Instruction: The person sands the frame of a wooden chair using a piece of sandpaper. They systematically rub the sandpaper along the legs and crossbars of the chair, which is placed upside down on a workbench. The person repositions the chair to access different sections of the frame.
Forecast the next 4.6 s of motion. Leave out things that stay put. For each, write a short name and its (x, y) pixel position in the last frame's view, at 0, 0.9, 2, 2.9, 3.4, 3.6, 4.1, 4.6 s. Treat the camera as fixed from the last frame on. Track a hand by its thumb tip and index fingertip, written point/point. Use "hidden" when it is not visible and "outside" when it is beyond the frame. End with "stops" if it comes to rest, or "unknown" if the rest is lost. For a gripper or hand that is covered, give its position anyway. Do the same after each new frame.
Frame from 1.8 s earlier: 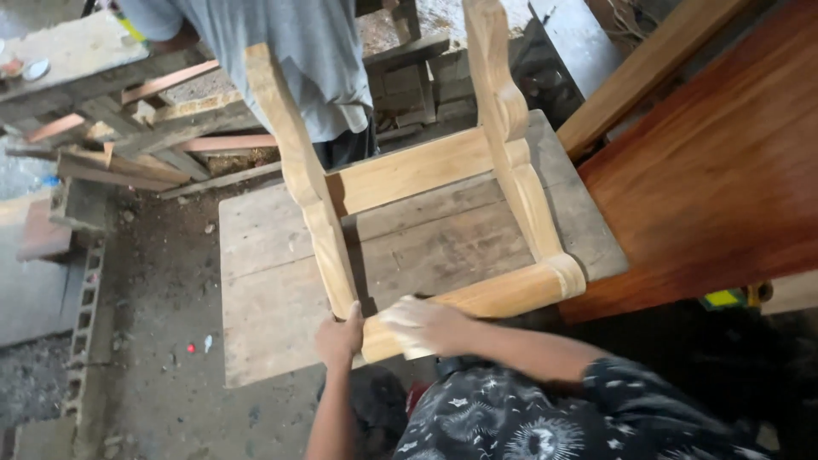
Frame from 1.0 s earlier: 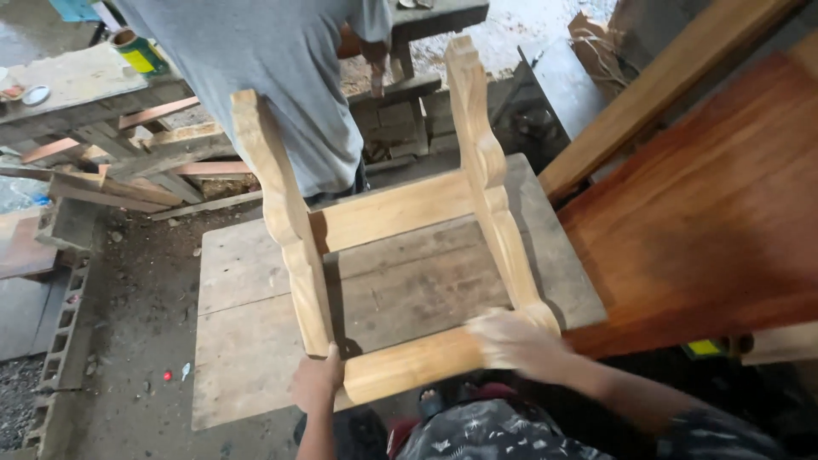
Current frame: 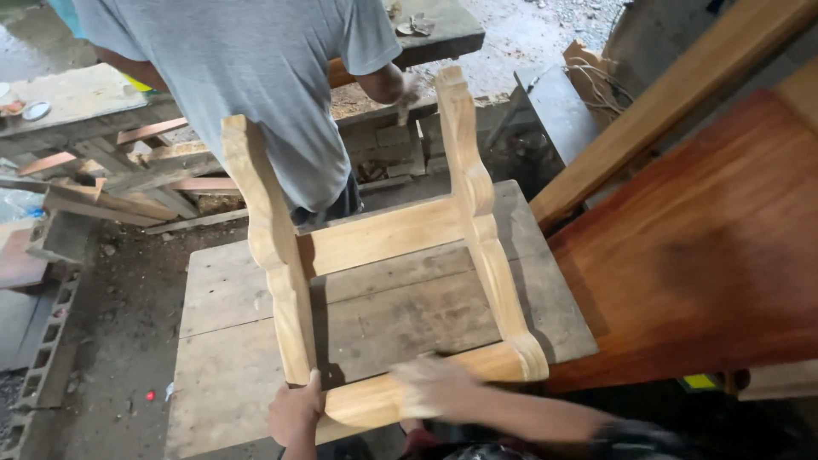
folded piece of pale sandpaper: (414, 388) (374, 396) (502, 362) (508, 361) (452, 373) (538, 353) (383, 388) (441, 372)
right hand: (412, 404)/(396, 384) (365, 414)/(358, 376) (489, 379)/(471, 354) (488, 391)/(480, 345) (448, 408)/(433, 378) (525, 376)/(513, 344) (371, 421)/(367, 402) (434, 409)/(421, 372)

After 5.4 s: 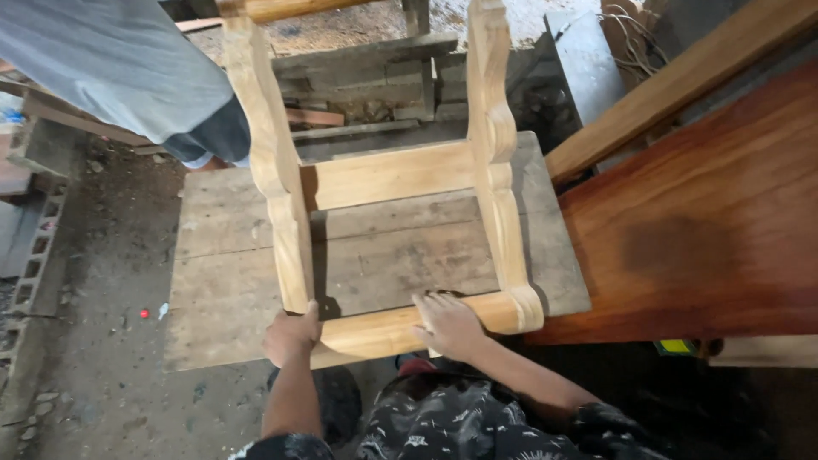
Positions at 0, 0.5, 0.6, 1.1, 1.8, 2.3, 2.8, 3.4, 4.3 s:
folded piece of pale sandpaper: (435, 323) (463, 313) (411, 324) (531, 307) (523, 310) (460, 318) (426, 330) (448, 325) (448, 329)
right hand: (417, 331)/(420, 298) (456, 336)/(442, 312) (405, 348)/(388, 326) (534, 323)/(509, 302) (515, 349)/(501, 304) (462, 371)/(439, 310) (437, 374)/(420, 308) (447, 354)/(441, 307) (434, 349)/(426, 312)

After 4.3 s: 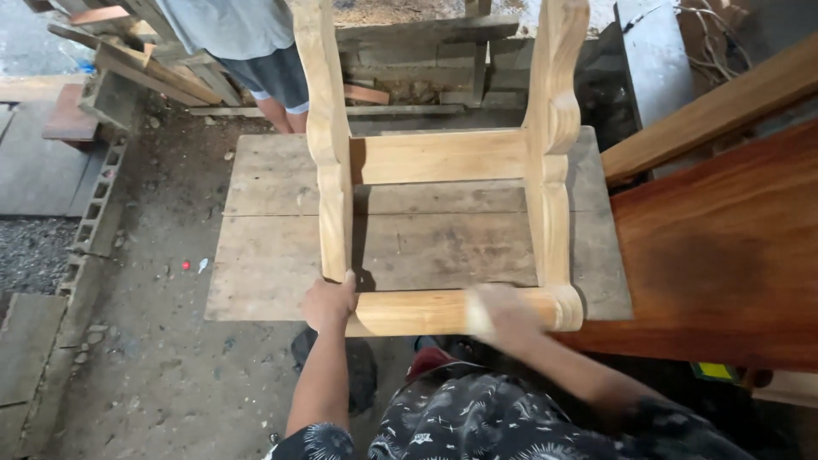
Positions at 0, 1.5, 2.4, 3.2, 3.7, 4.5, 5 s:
folded piece of pale sandpaper: (481, 312) (465, 311) (425, 321) (435, 317) (428, 322) (348, 311) (318, 311)
left hand: (355, 276)/(335, 295) (354, 272)/(334, 292) (355, 271)/(334, 291) (349, 269)/(330, 284) (429, 309)/(420, 298) (364, 315)/(335, 292) (335, 312)/(305, 299)
right hand: (465, 330)/(461, 292) (453, 337)/(452, 289) (410, 326)/(413, 285) (413, 331)/(415, 278) (426, 353)/(409, 282) (506, 302)/(522, 265) (510, 303)/(517, 272)

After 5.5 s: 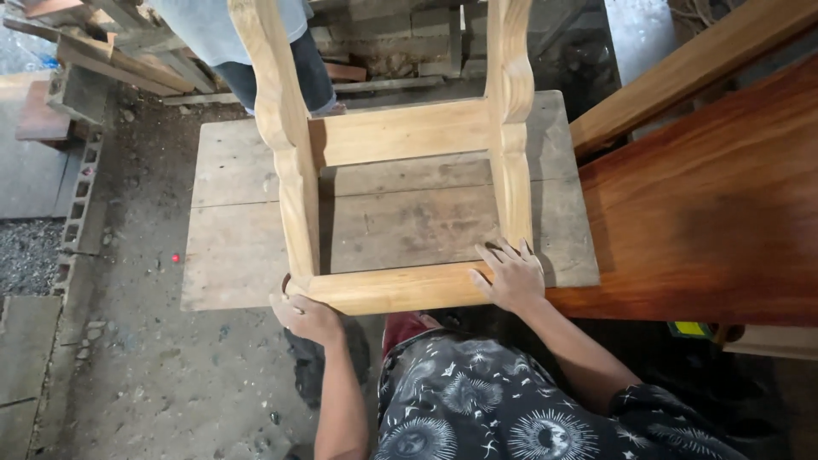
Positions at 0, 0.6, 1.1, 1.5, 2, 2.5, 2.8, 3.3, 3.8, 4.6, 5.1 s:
folded piece of pale sandpaper: (288, 300) (289, 296) (279, 295) (296, 288) (364, 274) (389, 276) (290, 295) (307, 286) (350, 281) (384, 274) (398, 276)
left hand: (300, 292)/(279, 288) (333, 280)/(301, 275) (286, 293)/(290, 311) (315, 290)/(309, 283) (369, 292)/(365, 275) (374, 298)/(375, 281) (315, 290)/(315, 275) (327, 294)/(327, 282) (368, 287)/(367, 284) (385, 287)/(389, 284) (395, 317)/(412, 274)
right hand: (470, 273)/(478, 246) (471, 271)/(480, 246) (475, 270)/(482, 250) (475, 269)/(482, 250) (477, 271)/(483, 255) (478, 270)/(483, 258) (480, 271)/(484, 259) (485, 270)/(489, 256) (510, 248)/(511, 227) (510, 239)/(517, 229) (507, 233)/(522, 225)

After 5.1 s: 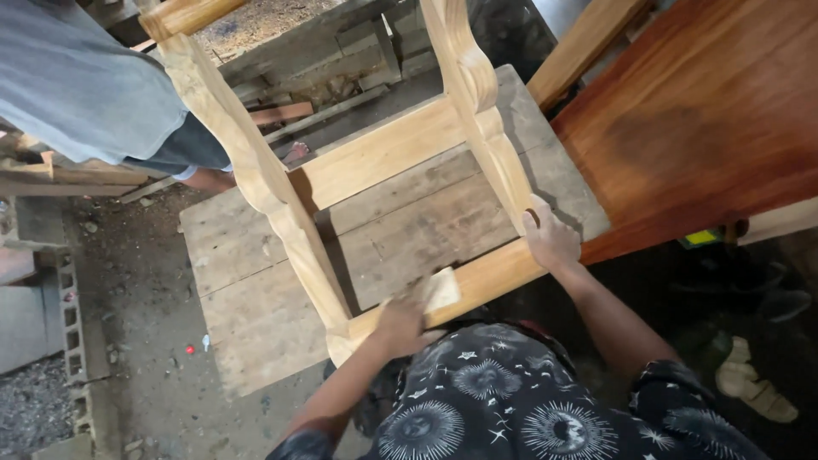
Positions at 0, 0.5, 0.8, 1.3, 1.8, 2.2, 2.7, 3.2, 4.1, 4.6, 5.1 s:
folded piece of pale sandpaper: (437, 291) (484, 262) (399, 302) (480, 264) (450, 277) (432, 286) (466, 270) (511, 248) (441, 300) (508, 256) (442, 279)
left hand: (451, 331)/(450, 284) (499, 304)/(489, 258) (424, 345)/(412, 299) (487, 309)/(483, 259) (468, 321)/(452, 283) (443, 290)/(443, 273) (464, 273)/(471, 265) (507, 262)/(508, 241) (443, 312)/(455, 287) (508, 267)/(503, 243) (447, 286)/(438, 275)
right hand: (522, 213)/(531, 200) (530, 210)/(534, 201) (538, 210)/(538, 206) stops

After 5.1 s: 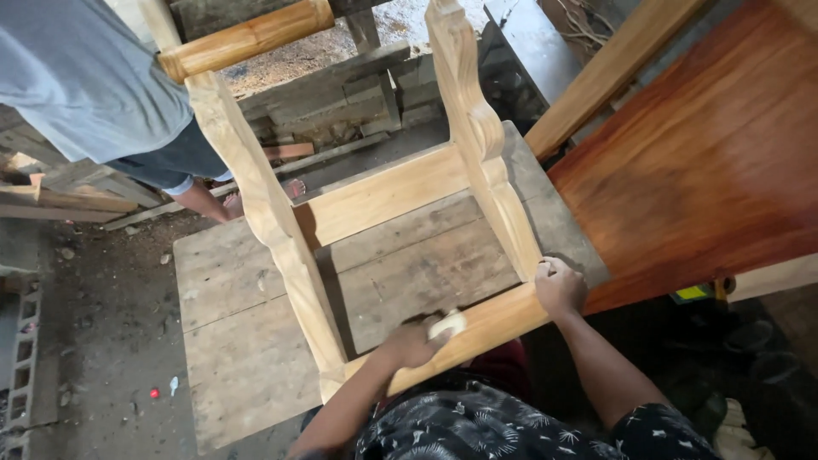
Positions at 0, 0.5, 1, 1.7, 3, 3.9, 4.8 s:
folded piece of pale sandpaper: (446, 327) (403, 343) (481, 306) (520, 299) (471, 309) (395, 333) (446, 319)
left hand: (452, 335)/(441, 322) (418, 345)/(405, 341) (498, 299)/(475, 315) (524, 303)/(518, 287) (477, 310)/(473, 315) (406, 347)/(404, 355) (441, 334)/(437, 336)

